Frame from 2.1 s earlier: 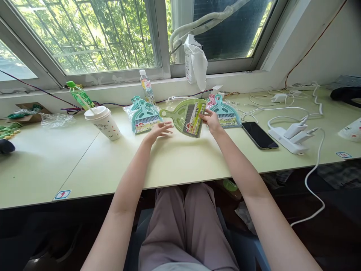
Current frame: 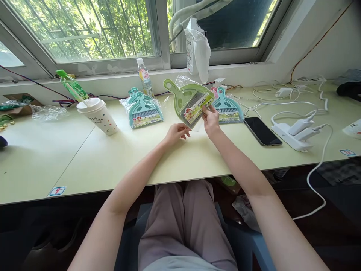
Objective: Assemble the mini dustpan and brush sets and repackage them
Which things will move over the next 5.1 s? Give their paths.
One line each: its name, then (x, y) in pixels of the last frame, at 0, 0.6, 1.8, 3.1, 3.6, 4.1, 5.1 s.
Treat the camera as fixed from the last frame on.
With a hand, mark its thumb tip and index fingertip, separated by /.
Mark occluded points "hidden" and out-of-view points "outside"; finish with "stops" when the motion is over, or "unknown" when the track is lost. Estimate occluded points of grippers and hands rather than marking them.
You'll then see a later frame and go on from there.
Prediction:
green mini dustpan: (191, 102) (191, 102) (187, 109) (169, 102) (181, 111) (160, 102) (174, 133)
green mini brush with grey bristles: (192, 103) (192, 103) (188, 110) (169, 107) (184, 117) (189, 122) (196, 131)
colorful paper label strip: (198, 108) (197, 107) (194, 112) (195, 159) stops
clear plastic packaging bag: (188, 99) (188, 99) (143, 105) (127, 110) stops
left hand: (193, 129)/(191, 132) (188, 131)/(187, 132) (146, 108)/(156, 113) (158, 111)/(159, 109) (176, 119)/(175, 115) (140, 108)/(148, 110) (164, 120)/(162, 127)
right hand: (202, 103)/(203, 101) (201, 104)/(203, 102) (197, 107)/(200, 103) (187, 113)/(186, 105) (180, 113)/(184, 109) unknown

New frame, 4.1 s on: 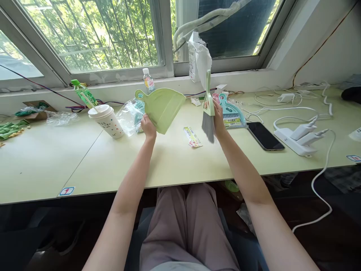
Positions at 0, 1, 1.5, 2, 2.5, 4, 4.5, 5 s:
green mini dustpan: (164, 108) (177, 137) (185, 140) (187, 138) (190, 145) (188, 144) (187, 143) (188, 137)
green mini brush with grey bristles: (191, 127) (198, 135) (190, 139) (188, 139) (190, 146) (188, 144) (187, 144) (188, 139)
left hand: (145, 114)/(152, 116) (168, 125)/(166, 131) (179, 129)/(174, 134) (183, 126)/(182, 126) (189, 132)/(185, 133) (187, 130)/(182, 133) (188, 131)/(182, 132) (185, 136)/(185, 132)

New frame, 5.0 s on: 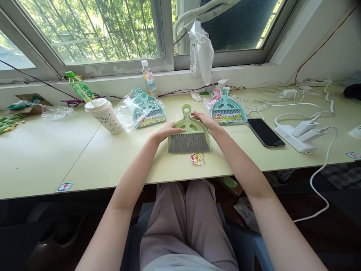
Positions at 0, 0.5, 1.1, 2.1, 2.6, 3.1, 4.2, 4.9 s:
green mini dustpan: (188, 133) (171, 113) (176, 118) (179, 114) (180, 113) (180, 113) (181, 111) (178, 116)
green mini brush with grey bristles: (188, 135) (171, 115) (176, 119) (179, 115) (180, 113) (180, 114) (181, 111) (178, 116)
colorful paper label strip: (197, 157) (197, 157) (193, 149) (186, 119) (187, 116) (187, 117) (187, 114) (185, 119)
left hand: (185, 132)/(185, 128) (168, 118)/(164, 113) (173, 123)/(167, 115) (178, 123)/(172, 111) (177, 119)/(173, 110) (177, 121)/(174, 110) (165, 108)/(167, 109) (149, 119)/(154, 120)
right hand: (190, 112)/(188, 115) (194, 138)/(189, 130) (189, 138)/(191, 136) (194, 112)/(200, 106) (188, 117)/(188, 116) (190, 119)/(188, 117) (187, 118)/(189, 113) (186, 122)/(187, 116)

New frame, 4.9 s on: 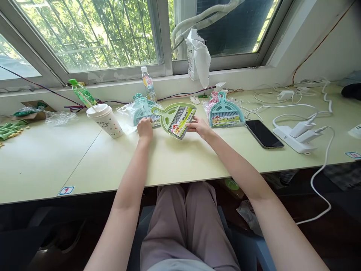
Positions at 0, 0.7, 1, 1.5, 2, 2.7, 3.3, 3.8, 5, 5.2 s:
green mini dustpan: (177, 119) (182, 120) (181, 120) (183, 110) (183, 107) (177, 113) (181, 110) stops
green mini brush with grey bristles: (177, 119) (181, 120) (180, 121) (183, 110) (184, 107) (178, 114) (182, 110) stops
colorful paper label strip: (183, 122) (187, 124) (186, 123) (188, 114) (188, 113) (183, 118) (187, 115) stops
clear plastic packaging bag: (135, 114) (144, 110) (145, 110) (156, 93) (152, 95) (166, 103) (177, 103) stops
left hand: (148, 123)/(154, 123) (153, 126)/(152, 123) (152, 120)/(153, 118) (159, 113)/(163, 114) (140, 110)/(136, 104) (147, 108)/(156, 105) (173, 115)/(178, 116) (179, 119)/(179, 116) (178, 122)/(175, 114) (176, 123)/(168, 113)
right hand: (185, 125)/(186, 119) (189, 125)/(190, 121) (187, 125)/(189, 121) (188, 117)/(191, 113) (187, 116)/(191, 111) (185, 121)/(187, 116) (186, 117)/(189, 113) stops

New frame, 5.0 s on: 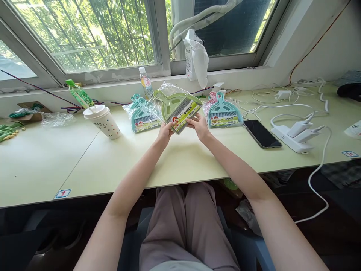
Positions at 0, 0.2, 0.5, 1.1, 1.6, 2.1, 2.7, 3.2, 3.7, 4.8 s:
clear plastic packaging bag: (177, 104) (175, 105) (176, 104) (177, 104) (177, 104) (182, 102) (183, 102) (182, 102) (183, 104) (185, 106)
left hand: (176, 123)/(173, 115) (175, 124)/(166, 113) (176, 124)/(168, 112) (178, 121)/(173, 115) (179, 121)/(174, 116) (182, 123)/(179, 118) (182, 124)/(178, 116) (180, 123)/(177, 115) (183, 122)/(184, 118) unknown
right hand: (184, 118)/(187, 114) (184, 119)/(188, 115) (185, 118)/(188, 114) (185, 118)/(189, 114) (184, 119)/(188, 115) (198, 108)/(199, 109) (198, 109)/(202, 110) (197, 108)/(200, 107) (189, 113)/(193, 110) (189, 115)/(193, 112)

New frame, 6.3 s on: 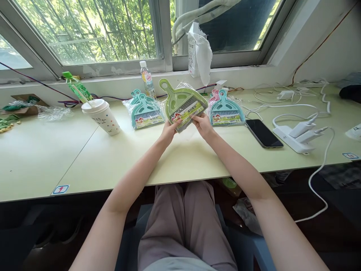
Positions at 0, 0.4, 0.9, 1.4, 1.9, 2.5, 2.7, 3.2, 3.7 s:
right hand: (189, 114)/(192, 111) (188, 117)/(188, 117) (192, 116)/(191, 117) (195, 115)/(192, 116) (195, 110)/(193, 114) stops

